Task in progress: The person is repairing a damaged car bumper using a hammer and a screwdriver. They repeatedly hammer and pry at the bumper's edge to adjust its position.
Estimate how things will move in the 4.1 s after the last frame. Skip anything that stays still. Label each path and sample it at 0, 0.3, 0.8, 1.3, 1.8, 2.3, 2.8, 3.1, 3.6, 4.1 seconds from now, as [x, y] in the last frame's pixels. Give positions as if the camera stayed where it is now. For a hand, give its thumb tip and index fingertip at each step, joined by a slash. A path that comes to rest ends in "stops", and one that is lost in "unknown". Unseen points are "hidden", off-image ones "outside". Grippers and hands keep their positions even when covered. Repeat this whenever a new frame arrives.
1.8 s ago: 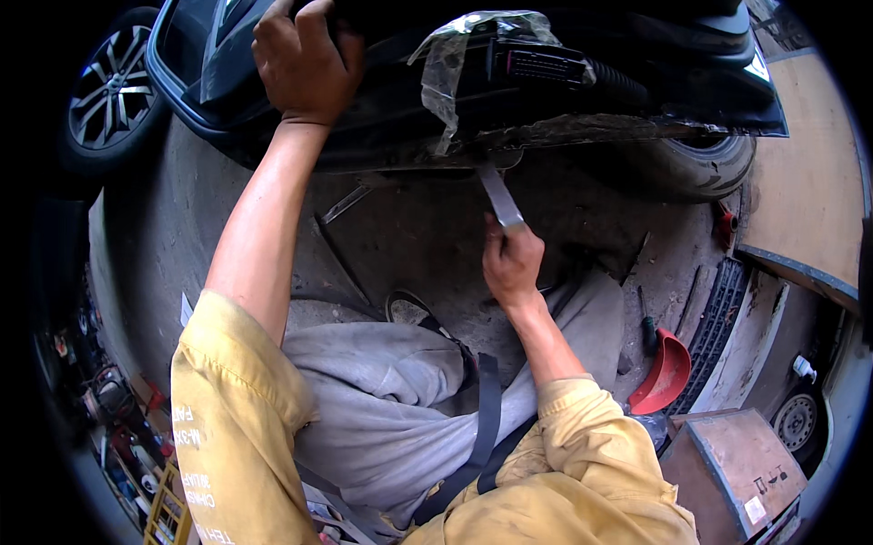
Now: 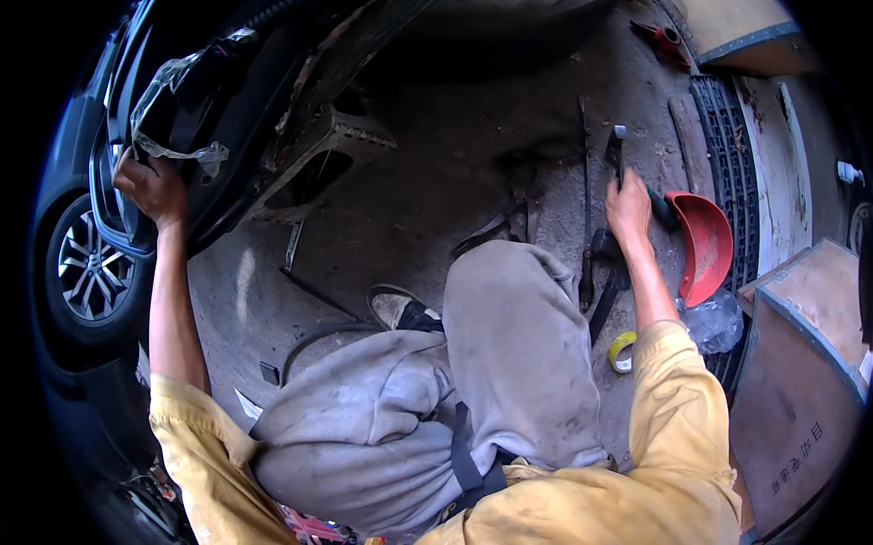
metal body hammer with dark grip: [619, 166] [589, 185] [589, 183] [593, 183] [593, 186] [597, 186] [581, 139] [486, 141] [389, 148] [393, 151]
flat steel chisel bar: [321, 296] [321, 296] [318, 303] [327, 310] [342, 245] [349, 224] [369, 193] [383, 183] [350, 191] [370, 183]
left hand: [156, 147]/[139, 146] [266, 247]/[270, 230] [312, 299]/[303, 297] [321, 290]/[324, 300] [326, 234]/[334, 238] [323, 184]/[334, 179] [321, 163]/[349, 165] [326, 169]/[348, 155] [335, 198]/[351, 185] [349, 184]/[370, 186]
right hand: [612, 179]/[622, 175] [585, 193]/[603, 181] [587, 195]/[599, 181] [590, 196]/[605, 181] [595, 199]/[608, 183] [593, 197]/[605, 181] [575, 160]/[569, 145] [461, 200]/[479, 200] [379, 182]/[392, 174] [388, 177]/[416, 169]

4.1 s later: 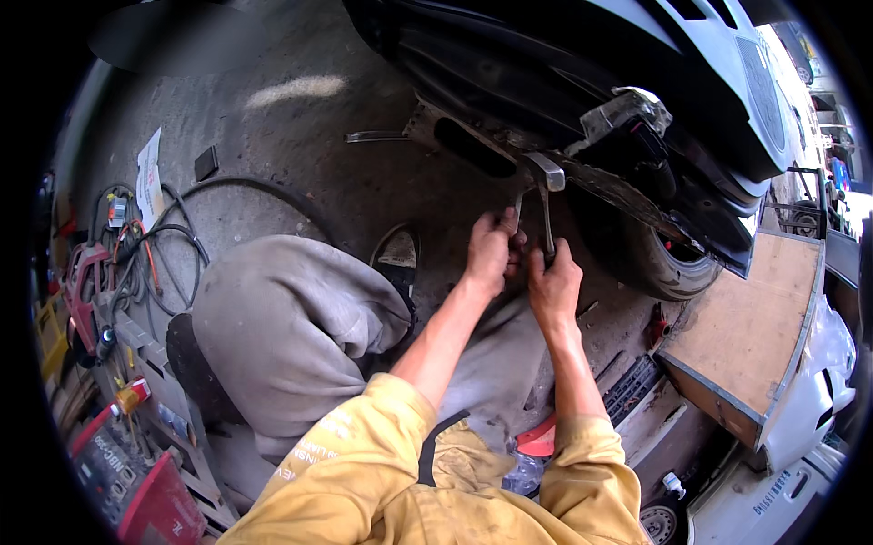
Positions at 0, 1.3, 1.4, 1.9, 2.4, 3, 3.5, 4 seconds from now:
metal body hammer with dark grip: [548, 232] [566, 337] [564, 348] [555, 338] [560, 347] [559, 350] [548, 352] [473, 328]
flat steel chisel bar: [517, 222] [479, 241] [468, 254] [471, 247] stops
left hand: [512, 206]/[514, 222] [473, 248]/[473, 274] [463, 256]/[453, 275] [473, 282]/[475, 276] [457, 303]/[465, 288] [466, 294]/[469, 282] [435, 264]/[432, 242] [419, 213]/[417, 196]
right hand: [537, 243]/[546, 257] [570, 328]/[555, 337] [567, 338]/[556, 345] [550, 332]/[542, 344] [556, 334]/[549, 349] [553, 343]/[550, 357] [544, 345]/[538, 360] [531, 349]/[537, 351]

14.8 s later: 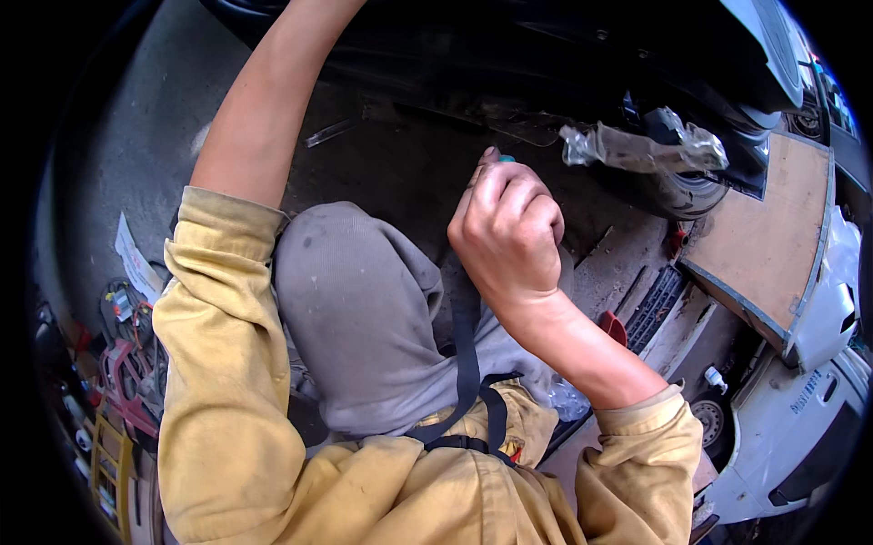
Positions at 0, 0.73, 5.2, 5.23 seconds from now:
screwdriver with green and black handle: [503, 162] [534, 182] [543, 194] [547, 197]
right hand: [504, 174]/[531, 178] [545, 240]/[547, 176] [536, 232]/[554, 195] [539, 234]/[555, 198]

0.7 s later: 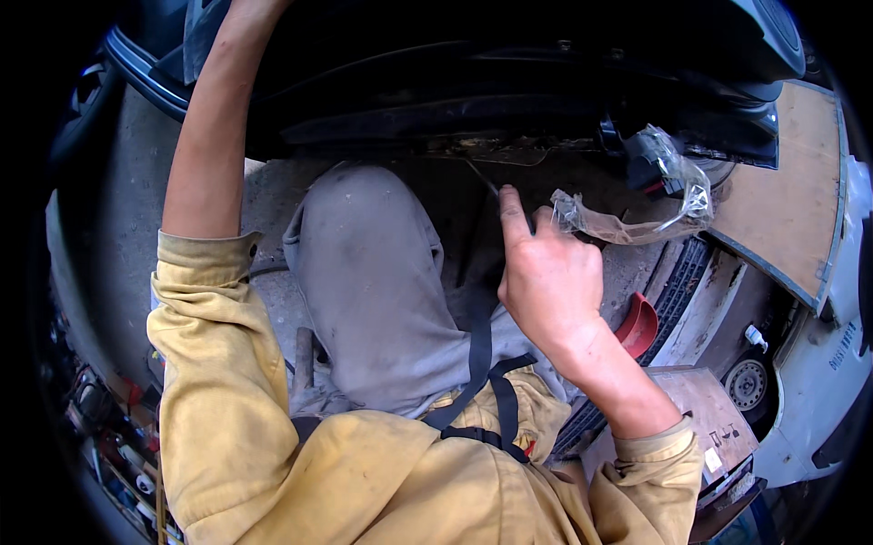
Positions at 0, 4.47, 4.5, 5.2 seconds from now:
screwdriver with green and black handle: [502, 199] [517, 205] [523, 206] [545, 175]
right hand: [522, 253]/[513, 190] [518, 243]/[531, 202] [523, 243]/[534, 204] [553, 231]/[548, 205]

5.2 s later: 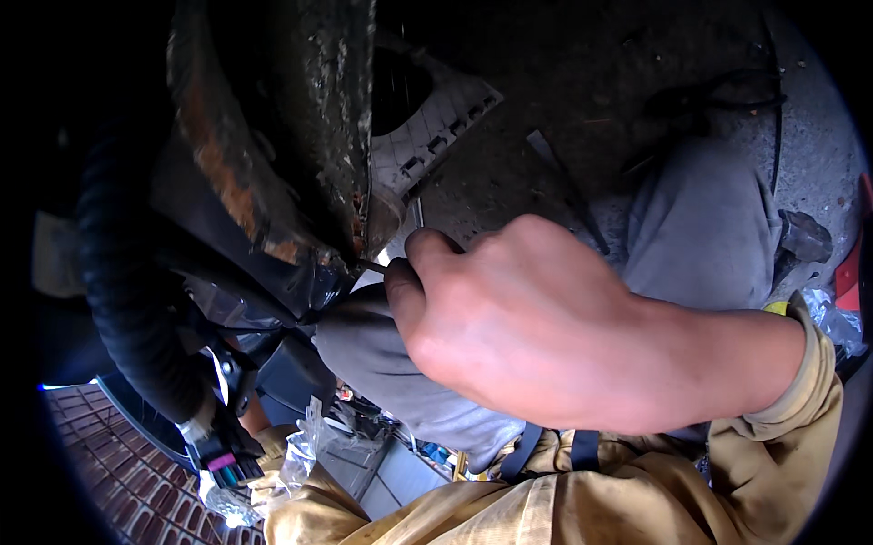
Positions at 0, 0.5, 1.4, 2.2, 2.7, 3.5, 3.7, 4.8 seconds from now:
screwdriver with green and black handle: [396, 274] [429, 305] [416, 330] [403, 338] [393, 320] [401, 289] [459, 303] [434, 277]
left hand: [160, 343]/[163, 329] [155, 365]/[157, 350] [164, 331]/[165, 314] [160, 287]/[165, 270] unknown
right hand: [480, 328]/[454, 287] [486, 364]/[457, 310] [471, 377]/[444, 325] [461, 380]/[390, 352] [451, 373]/[366, 338] [485, 350]/[432, 333] [506, 361]/[461, 332] [722, 181]/[739, 171]

